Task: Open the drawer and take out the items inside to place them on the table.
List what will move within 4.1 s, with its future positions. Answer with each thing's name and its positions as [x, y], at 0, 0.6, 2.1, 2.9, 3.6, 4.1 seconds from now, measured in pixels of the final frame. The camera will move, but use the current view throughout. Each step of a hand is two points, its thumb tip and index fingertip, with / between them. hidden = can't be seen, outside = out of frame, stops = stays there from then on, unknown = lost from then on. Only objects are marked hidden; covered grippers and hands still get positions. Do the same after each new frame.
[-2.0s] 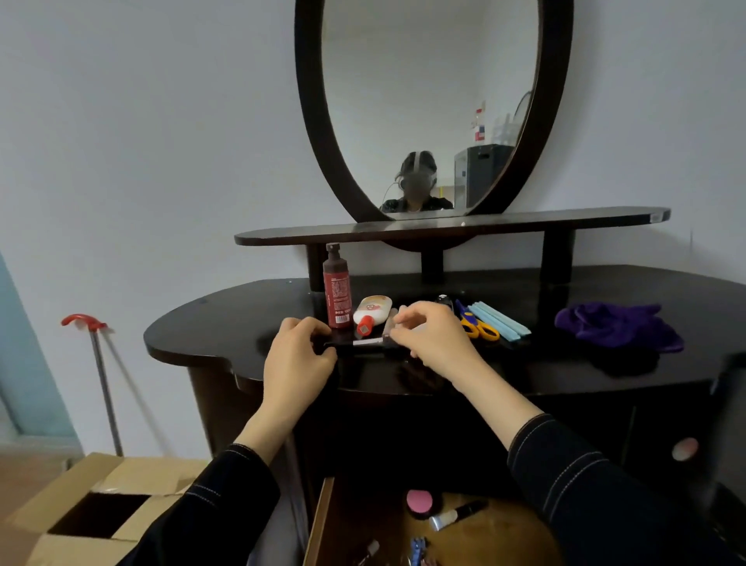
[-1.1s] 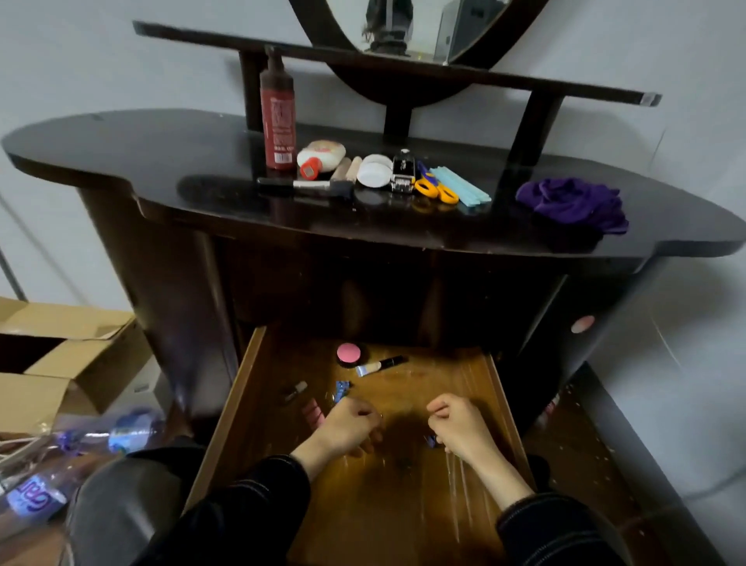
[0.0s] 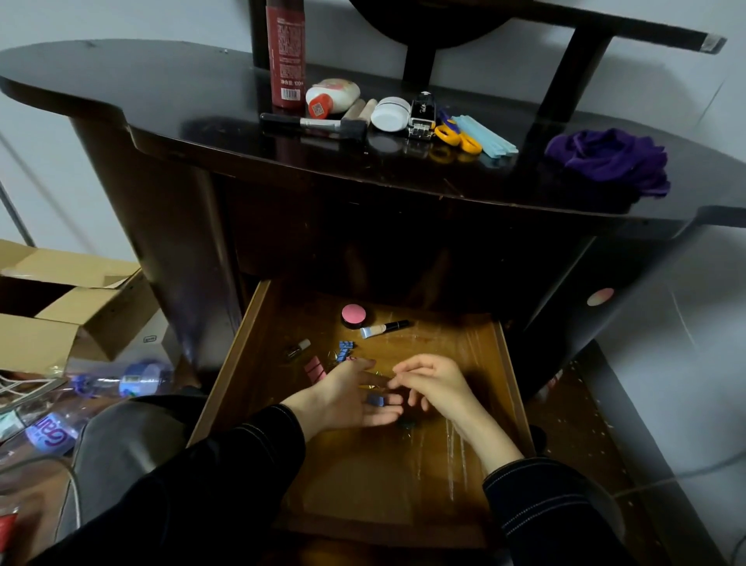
teal binder clip: [406, 424] [406, 424] [385, 403] [367, 407] stops
left hand: [374, 365]/[392, 387] [369, 369]/[380, 383] [373, 383]/[383, 400] [380, 396]/[387, 404] stops
right hand: [398, 378]/[396, 372] [411, 407]/[408, 412] [393, 396]/[394, 389] [441, 402]/[434, 405] [430, 385]/[433, 378] [450, 405]/[443, 397]

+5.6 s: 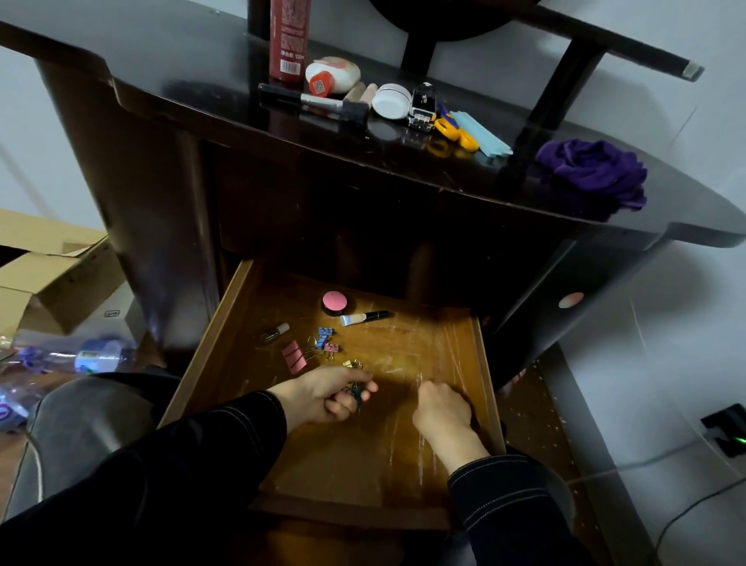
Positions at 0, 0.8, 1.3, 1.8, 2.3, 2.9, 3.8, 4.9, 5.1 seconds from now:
yellow binder clip: hidden [391, 383] [389, 141] [279, 103] [247, 90] [241, 87] [242, 78] stops
teal binder clip: hidden hidden hidden hidden hidden [210, 65] [194, 61] stops
yellow binder clip: [352, 365] [352, 365] [352, 365] hidden hidden hidden hidden [296, 377] [296, 378]
left hand: [370, 378]/[371, 392] [355, 338]/[346, 359] [307, 36]/[279, 107] [244, 55]/[235, 68] [220, 68]/[253, 48] [183, 78]/[228, 32] [316, 353]/[320, 356] [314, 359]/[322, 368] [315, 360]/[322, 369]
right hand: [430, 406]/[424, 401] [392, 389]/[391, 377] [390, 152]/[389, 125] [269, 96]/[258, 82] [258, 87]/[240, 57] [251, 82]/[232, 68] [356, 360]/[361, 350] [341, 357]/[324, 333] [342, 353]/[332, 342]

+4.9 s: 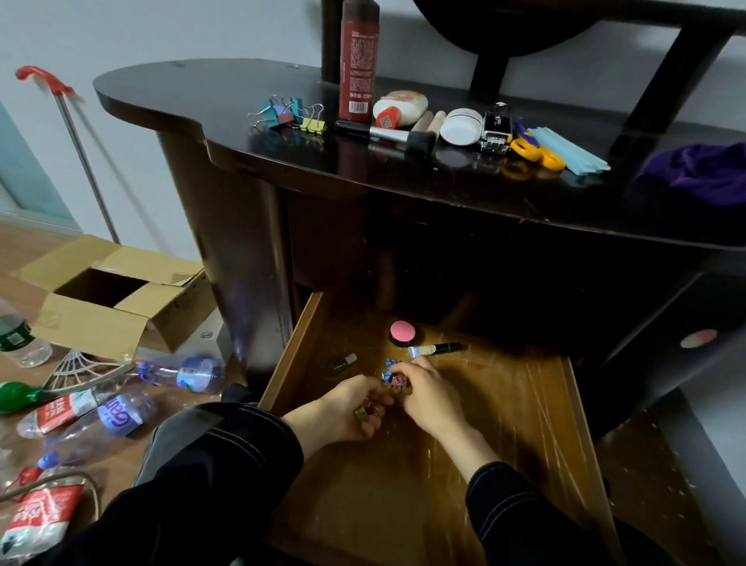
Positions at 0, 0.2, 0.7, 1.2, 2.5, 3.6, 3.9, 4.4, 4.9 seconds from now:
small pink binder clip: [399, 380] [406, 385] [424, 397] [373, 409] hidden hidden hidden hidden hidden
small blue binder clip: [392, 364] [392, 364] [392, 364] [392, 364] [406, 384] [365, 397] [363, 392] [359, 384] [355, 376]
small blue binder clip: [387, 377] [387, 377] [387, 377] [387, 377] [372, 405] hidden hidden hidden hidden
left hand: [381, 395]/[389, 406] [381, 395]/[389, 407] [382, 395]/[392, 406] [385, 395]/[389, 410] [389, 385]/[389, 401] [379, 370]/[386, 389] [368, 367]/[364, 369] [350, 361]/[350, 370] [371, 363]/[373, 369]
right hand: [409, 393]/[392, 366] [411, 388]/[400, 376] [426, 388]/[423, 383] [409, 370]/[406, 369] [421, 368]/[415, 361] [377, 384]/[372, 380] [406, 376]/[404, 363] [380, 393]/[383, 366] [414, 369]/[409, 370]

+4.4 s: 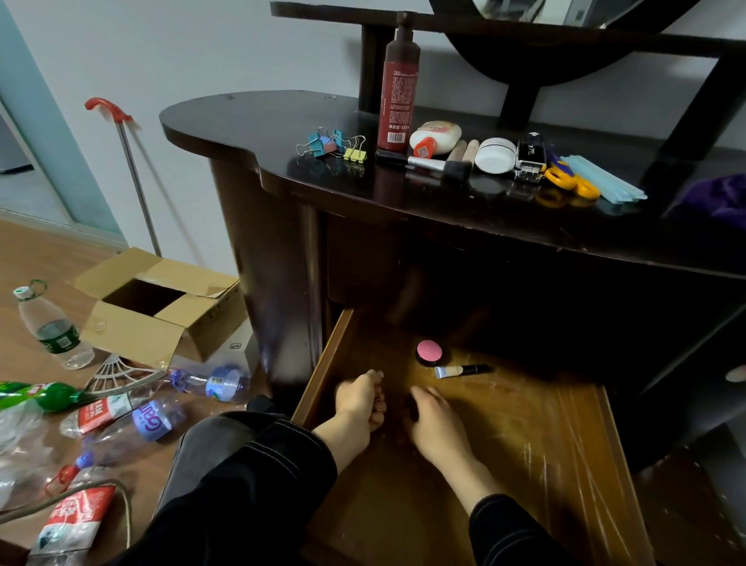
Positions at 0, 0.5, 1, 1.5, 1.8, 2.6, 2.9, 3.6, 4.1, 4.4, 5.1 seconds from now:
small clear spray bottle: [371, 380] [371, 380] [371, 380] [371, 380] [371, 380] [371, 380] [371, 380] [371, 380] [384, 383] [391, 384] [410, 388]
large pink binder clip: hidden [429, 399] [447, 339] [389, 172] [374, 177] [372, 173] [378, 166] stops
small blue binder clip: [388, 402] [385, 394] hidden hidden hidden hidden hidden [295, 144] stops
left hand: [378, 379]/[378, 387] [399, 381]/[402, 388] [409, 339]/[414, 349] [319, 119]/[312, 131] [311, 100]/[307, 118] [299, 57]/[328, 83] [284, 51]/[308, 73] [356, 352]/[380, 346] [378, 394]/[391, 364] [380, 387]/[392, 383] [407, 382]/[414, 381]
right hand: [407, 412]/[409, 385] [441, 390]/[437, 390] [470, 316]/[461, 313] [412, 129]/[398, 122] [379, 140]/[378, 135] [388, 142]/[382, 131] [399, 95]/[397, 117] [430, 322]/[423, 343] [487, 406]/[476, 408] [485, 406]/[475, 411] [469, 385]/[458, 360]

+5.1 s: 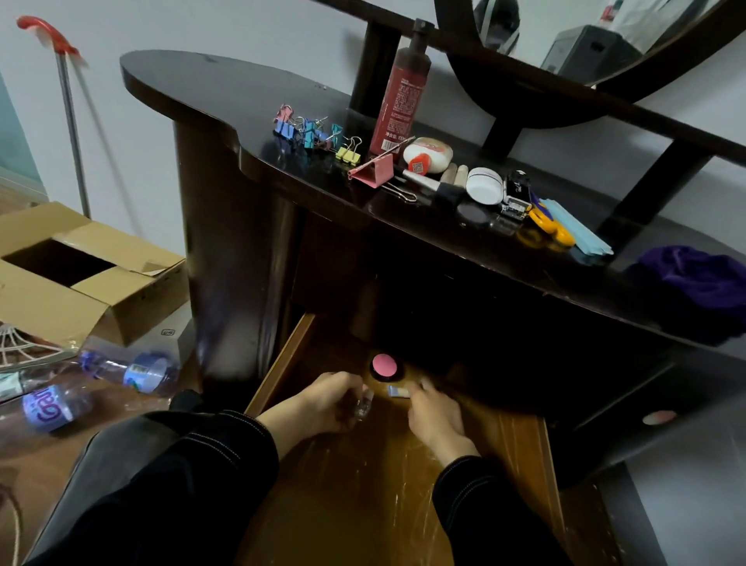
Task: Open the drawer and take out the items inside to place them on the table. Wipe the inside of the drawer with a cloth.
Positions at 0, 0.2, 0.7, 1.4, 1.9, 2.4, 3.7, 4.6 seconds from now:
makeup tube with black cap: [402, 392] [409, 410] [462, 395] [535, 232] [541, 241] stops
small clear spray bottle: [364, 405] [352, 397] [373, 381] [510, 176] [494, 209] stops
left hand: [361, 398]/[369, 397] [363, 386]/[368, 392] [381, 373]/[388, 366] [526, 167]/[528, 159] [483, 203]/[497, 162] [346, 400]/[358, 393] [484, 256]/[483, 244] [484, 245]/[472, 247]
right hand: [420, 405]/[411, 378] [408, 414]/[414, 394] [451, 407]/[451, 396] [536, 243]/[541, 227] [613, 255]/[624, 239] [382, 388]/[376, 368] [615, 222]/[628, 216] [707, 304]/outside

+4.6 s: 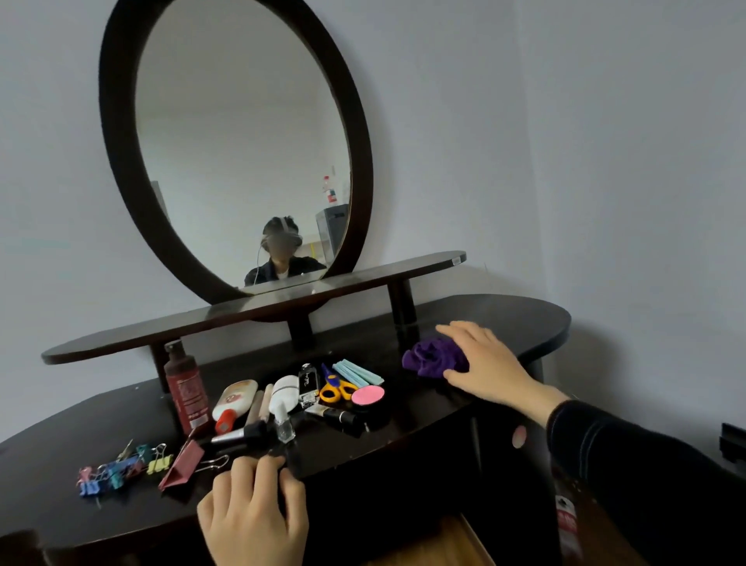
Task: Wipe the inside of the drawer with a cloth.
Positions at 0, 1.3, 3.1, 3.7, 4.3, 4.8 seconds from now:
purple cloth: [432, 357] [459, 564] hidden hidden hidden hidden
left hand: [279, 466]/[280, 465] [426, 550]/[445, 534] outside outside stops
right hand: [445, 371]/[442, 329] [436, 534]/[425, 521] outside outside outside outside

